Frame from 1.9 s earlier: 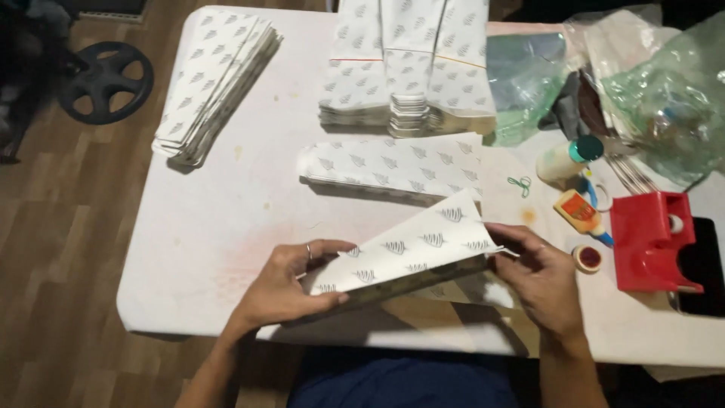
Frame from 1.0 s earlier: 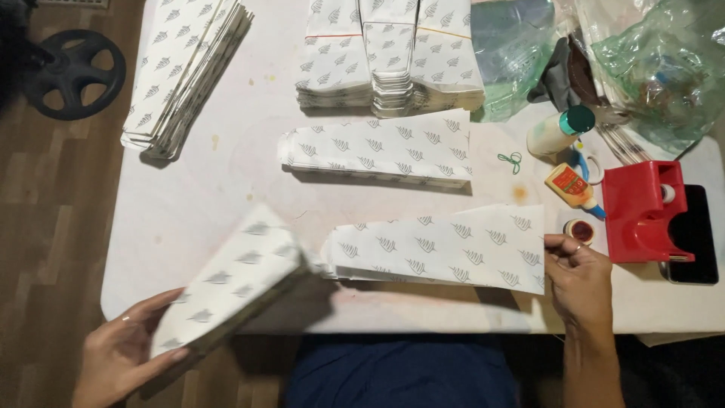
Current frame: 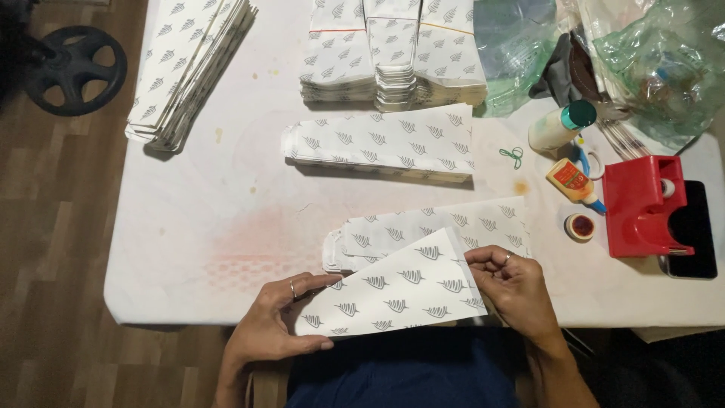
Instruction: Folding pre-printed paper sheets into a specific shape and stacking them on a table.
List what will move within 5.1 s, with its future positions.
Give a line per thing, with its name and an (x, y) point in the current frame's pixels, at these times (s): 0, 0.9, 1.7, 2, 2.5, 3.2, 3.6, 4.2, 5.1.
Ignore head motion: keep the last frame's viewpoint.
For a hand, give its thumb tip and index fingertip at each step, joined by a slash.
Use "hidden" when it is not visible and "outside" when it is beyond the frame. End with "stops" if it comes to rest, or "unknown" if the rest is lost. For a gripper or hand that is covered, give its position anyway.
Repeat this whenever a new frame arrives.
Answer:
bunch of nested printed paper sleeves: (394, 294) (362, 295) (266, 305) (301, 301) (386, 305) (348, 309) (386, 305) (226, 303) (334, 308)
printed paper sleeve: hidden hidden (454, 249) (436, 241) (436, 241) hidden hidden hidden hidden
printed paper sleeve: hidden hidden hidden hidden (464, 291) (453, 255) (453, 255) (453, 255) hidden
printed paper sleeve: hidden hidden hidden hidden hidden hidden (463, 289) (422, 239) (422, 239)
left hand: (337, 345)/(339, 278) (306, 351)/(303, 286) (221, 371)/(211, 308) (249, 368)/(238, 299) (324, 358)/(329, 288) (295, 367)/(293, 298) (329, 358)/(331, 289) (188, 383)/(166, 320) (280, 367)/(275, 301)
right hand: (467, 272)/(461, 259) (441, 288)/(441, 262) (523, 250)/(526, 232) (514, 244)/(517, 242) (459, 283)/(454, 266) (476, 271)/(474, 262) (460, 284)/(455, 274) (537, 238)/(543, 220) (496, 270)/(501, 249)

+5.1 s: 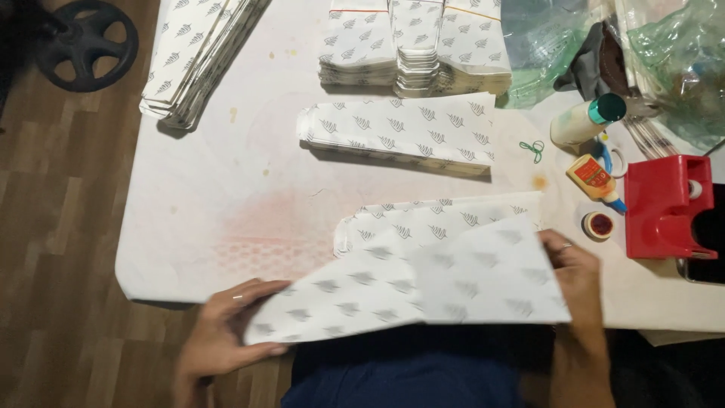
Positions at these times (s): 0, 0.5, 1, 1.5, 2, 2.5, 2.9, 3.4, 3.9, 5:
bunch of nested printed paper sleeves: (346, 295) (355, 304) (394, 296) (252, 290) (435, 261) hidden hidden hidden hidden hidden
stack of flattened printed paper sleeves: (436, 221) (436, 221) (436, 221) (436, 221) (436, 221) (468, 244) (460, 238) (443, 232) (440, 227) (440, 227)
printed paper sleeve: (487, 275) (448, 238) (448, 238) hidden hidden hidden hidden hidden hidden hidden
printed paper sleeve: hidden hidden (483, 283) (451, 236) hidden hidden hidden hidden hidden hidden
left hand: (290, 350)/(287, 284) (301, 358)/(299, 288) (333, 350)/(335, 279) (202, 368)/(188, 301) (372, 303)/(379, 246) (417, 306)/(447, 201) (401, 276)/(435, 201) (432, 250)/(431, 204) (303, 117)/(290, 93) (332, 243)/(344, 184)
right hand: (511, 265)/(518, 244) (473, 273)/(471, 259) (475, 272)/(477, 259) (570, 227)/(567, 213) (513, 266)/(511, 253) (470, 315)/(477, 208) (482, 281)/(457, 197) (440, 253)/(443, 207) (504, 255)/(519, 207) (540, 211)/(522, 186)

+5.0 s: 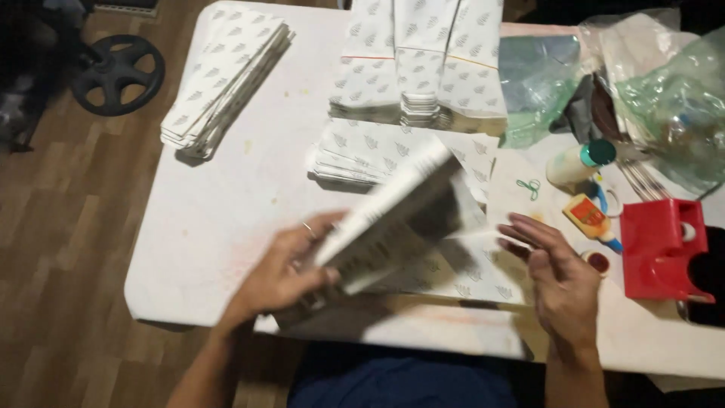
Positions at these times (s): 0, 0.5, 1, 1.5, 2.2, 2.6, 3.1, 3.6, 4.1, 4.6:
bunch of nested printed paper sleeves: (379, 227) (434, 290) (295, 309) (359, 307) (328, 306) (328, 306) (391, 317) (226, 276) (222, 287) (222, 287)
stack of flattened printed paper sleeves: (442, 278) (442, 278) (442, 278) (442, 278) (442, 278) (442, 278) (442, 278) (442, 278) (430, 263) (434, 270)
printed paper sleeve: hidden (520, 285) (464, 278) (444, 260) (444, 260) hidden hidden hidden hidden hidden
printed paper sleeve: hidden hidden hidden hidden (484, 284) (454, 266) (454, 266) hidden hidden hidden
printed paper sleeve: hidden hidden hidden hidden hidden hidden (468, 305) (458, 267) (435, 262) (439, 275)
left hand: (335, 273)/(348, 216) (371, 343)/(390, 270) (246, 361)/(255, 306) (306, 364)/(312, 295) (278, 362)/(283, 295) (280, 367)/(277, 299) (341, 365)/(351, 295) (202, 337)/(186, 283) (392, 312)/(411, 229) (394, 293)/(398, 240)
right hand: (535, 249)/(518, 225) (504, 283)/(506, 268) (523, 277)/(528, 269) (502, 283)/(495, 275) (523, 281)/(529, 264) (525, 272)/(521, 274) (467, 301)/(463, 287) (553, 273)/(555, 262) (470, 314)/(448, 225) (463, 284)/(451, 231)

